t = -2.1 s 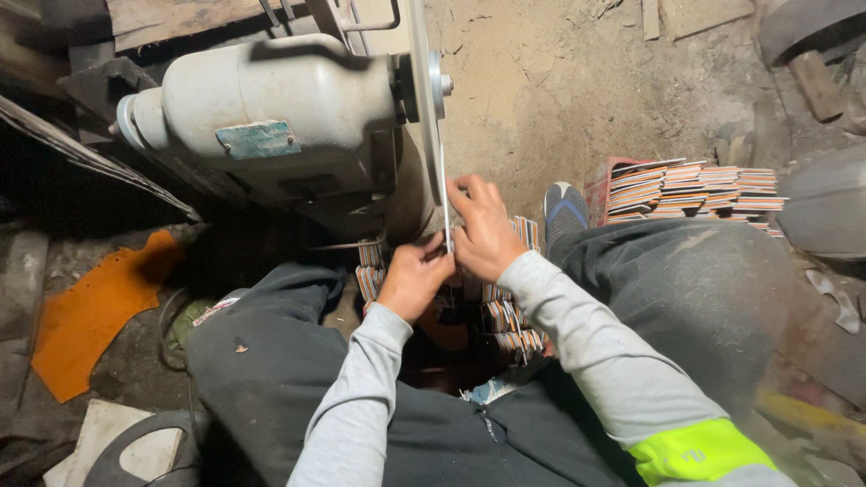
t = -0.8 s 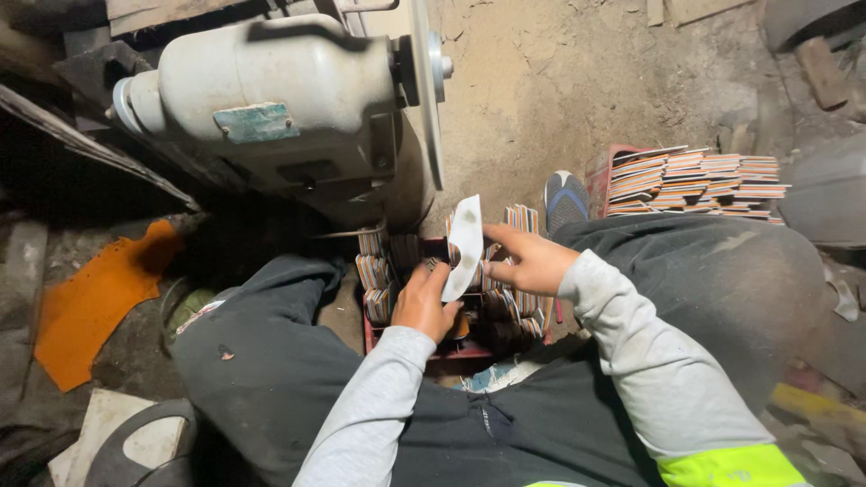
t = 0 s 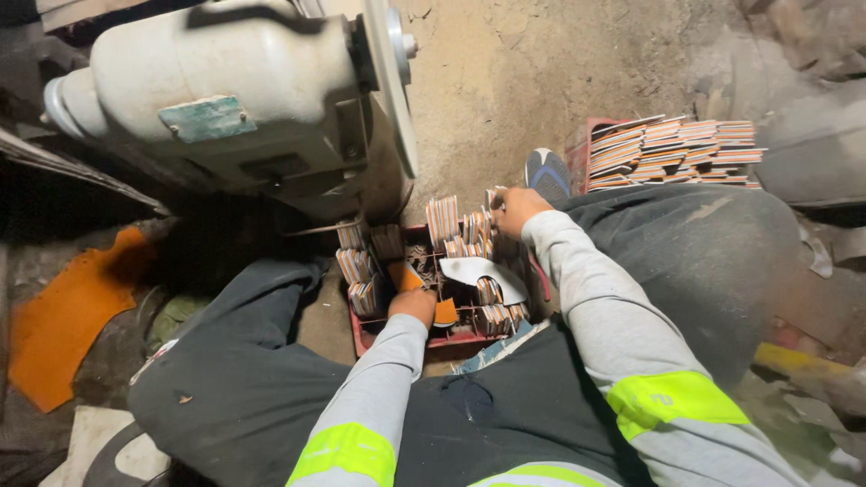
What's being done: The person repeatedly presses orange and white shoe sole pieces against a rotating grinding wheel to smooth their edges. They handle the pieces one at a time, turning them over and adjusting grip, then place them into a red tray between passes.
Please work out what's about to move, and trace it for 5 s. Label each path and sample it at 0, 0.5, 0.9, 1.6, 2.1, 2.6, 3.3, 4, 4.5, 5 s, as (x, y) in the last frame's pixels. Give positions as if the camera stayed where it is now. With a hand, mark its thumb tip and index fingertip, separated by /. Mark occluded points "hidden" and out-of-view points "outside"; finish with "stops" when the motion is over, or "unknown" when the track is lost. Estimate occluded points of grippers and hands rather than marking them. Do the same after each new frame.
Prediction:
orange curved sole piece: (425, 294) (428, 291) (446, 247) (412, 164) (410, 173) (416, 175) (414, 166) (418, 187) (413, 153) (422, 210)
left hand: (424, 303)/(427, 303) (430, 305)/(429, 307) (452, 276)/(440, 265) (433, 217)/(434, 212) (437, 232)/(439, 212) (438, 234)/(438, 213) (441, 222)/(442, 210) (448, 248)/(442, 220) (431, 200)/(436, 203) (447, 265)/(437, 236)
right hand: (497, 216)/(498, 208) (495, 218)/(497, 206) (451, 250)/(462, 227) (428, 161)/(415, 140) (441, 187)/(416, 156) (439, 183)/(415, 144) (441, 183)/(413, 137) (453, 210)/(421, 169) (437, 173)/(408, 114) (459, 226)/(419, 184)

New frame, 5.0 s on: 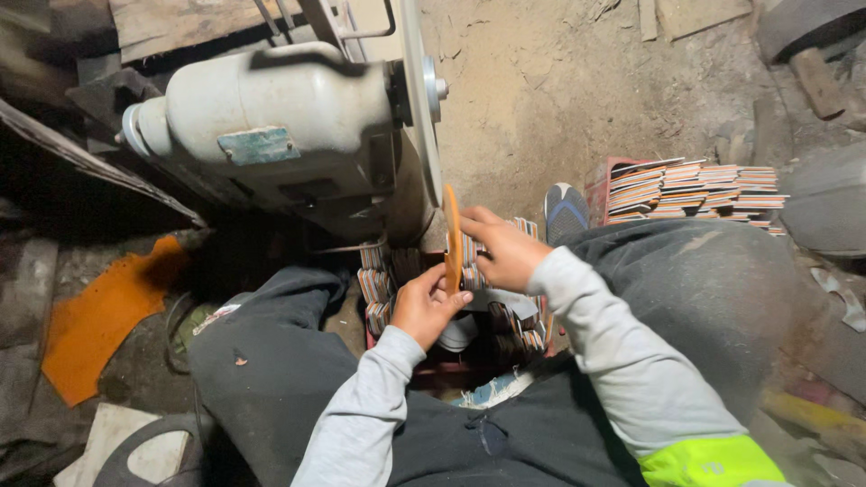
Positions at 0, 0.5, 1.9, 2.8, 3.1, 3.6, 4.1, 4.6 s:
orange curved sole piece: (453, 239) (449, 190) (478, 244) (449, 197) (446, 186) (459, 237) (450, 185) (460, 244)
left hand: (470, 292)/(461, 263) (460, 236)/(463, 227) (496, 308)/(469, 280) (475, 253)/(465, 223) (470, 233)/(459, 212) (484, 303)/(452, 257) (474, 238)/(467, 217) (486, 305)/(448, 254)
right hand: (484, 255)/(449, 213) (462, 204)/(441, 148) (490, 289)/(476, 211) (474, 200)/(457, 178) (481, 199)/(443, 160) (498, 234)/(468, 224) (476, 191)/(448, 162) (498, 249)/(476, 235)

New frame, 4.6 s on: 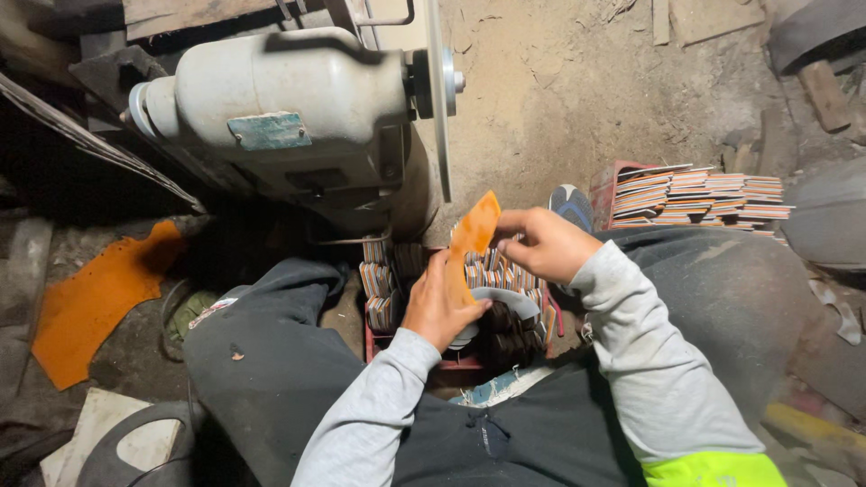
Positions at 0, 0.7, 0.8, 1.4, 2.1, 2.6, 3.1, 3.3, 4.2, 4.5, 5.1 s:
orange curved sole piece: (465, 243) (460, 210) (462, 228) (464, 188) (463, 210) (468, 239) (457, 208) (480, 247) (485, 218) (457, 189) (470, 230)
left hand: (489, 306)/(453, 254) (482, 277)/(478, 250) (489, 293)/(477, 258) (483, 249)/(481, 219) (489, 276)/(476, 234) (483, 300)/(463, 254) (484, 269)/(477, 237) (484, 303)/(455, 255) (489, 277)/(470, 235) (471, 244)/(472, 223) (474, 291)/(457, 254)
right hand: (504, 250)/(482, 235) (481, 228)/(458, 196) (486, 242)/(463, 217) (485, 200)/(458, 167) (478, 223)/(460, 193) (496, 256)/(475, 227) (481, 227)/(458, 197) (504, 254)/(482, 237) (487, 205)/(490, 192) (481, 192)/(459, 168) (498, 237)/(477, 217)

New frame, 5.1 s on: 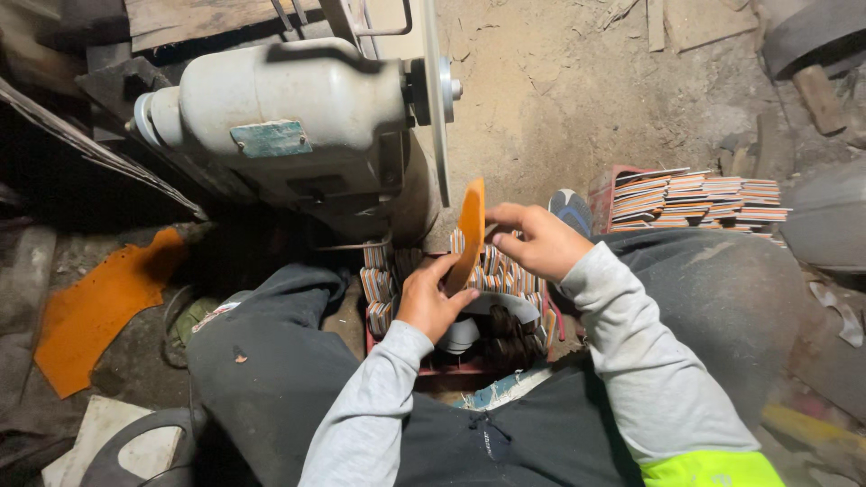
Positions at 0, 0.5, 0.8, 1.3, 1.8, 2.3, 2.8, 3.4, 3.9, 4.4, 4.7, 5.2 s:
orange curved sole piece: (471, 235) (458, 200) (470, 252) (459, 188) (465, 237) (462, 189) (461, 228) (480, 258) (458, 185) (462, 233) (469, 214) (458, 241)
left hand: (475, 296)/(457, 259) (471, 260)/(470, 243) (475, 310)/(461, 272) (474, 239)/(476, 232) (481, 307)/(469, 274) (474, 242)/(474, 228) (482, 303)/(475, 282) (482, 298)/(455, 240) (474, 238)/(468, 219) (482, 282)/(469, 256) (486, 266)/(477, 243) (479, 287)/(474, 260)
right hand: (499, 242)/(478, 222) (478, 218)/(457, 179) (500, 262)/(475, 242) (477, 206)/(457, 166) (490, 261)/(461, 228) (481, 207)/(462, 161) (486, 268)/(461, 222) (505, 246)/(502, 229) (487, 195)/(454, 165) (496, 233)/(469, 216) (493, 217)/(470, 202) (487, 248)/(463, 225)

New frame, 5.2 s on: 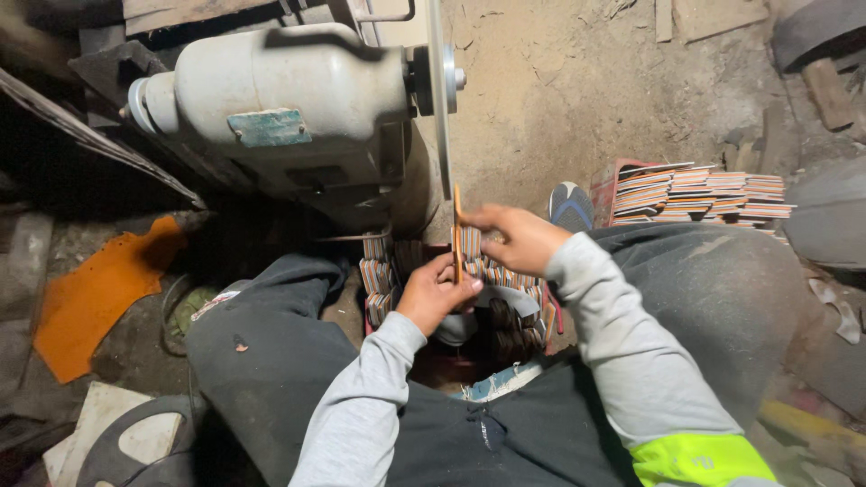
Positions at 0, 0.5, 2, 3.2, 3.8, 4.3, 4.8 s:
orange curved sole piece: (457, 234) (462, 189) (467, 249) (463, 194) (466, 232) (504, 279) (477, 303)
left hand: (479, 281)/(473, 254) (477, 242)/(483, 230) (464, 277)/(456, 227) (478, 266)/(477, 235) (451, 290)/(452, 255) (463, 296)/(447, 262) (461, 301)/(446, 280)
right hand: (486, 241)/(463, 218) (486, 201)/(464, 175) (503, 226)/(495, 223) (491, 216)/(464, 182) (493, 253)/(480, 230) (524, 270)/(513, 251) (503, 277)/(498, 270)

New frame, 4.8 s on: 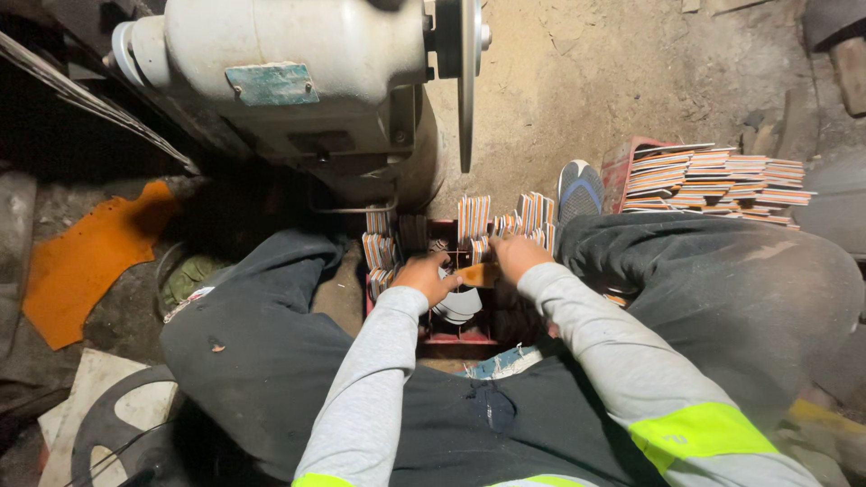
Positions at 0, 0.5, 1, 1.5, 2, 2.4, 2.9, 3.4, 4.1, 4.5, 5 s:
orange curved sole piece: (482, 276) (494, 274) (518, 265) (534, 279) (545, 264) stops
grey-white curved sole piece: (457, 303) (457, 303) (453, 291) (450, 285) (486, 293) (498, 284) (470, 160) (466, 158) (466, 152) (480, 184) (465, 148)
left hand: (461, 279)/(447, 257) (457, 294)/(446, 276) (447, 290)/(449, 289) (446, 289)/(444, 292) (482, 303)/(478, 289) (474, 297)/(485, 308) (473, 215)/(477, 211) (471, 219)/(475, 208) (470, 217)/(470, 203) (480, 250)/(479, 224) (472, 203)/(476, 210)
right hand: (504, 256)/(498, 249) (527, 276)/(528, 264) (527, 287)/(532, 278) (532, 305)/(539, 303) (498, 305)/(495, 282) (523, 259)/(510, 239) (474, 177)/(468, 140) (483, 177)/(463, 141) (486, 169)/(461, 129) (498, 201)/(478, 169) (472, 171)/(453, 119)

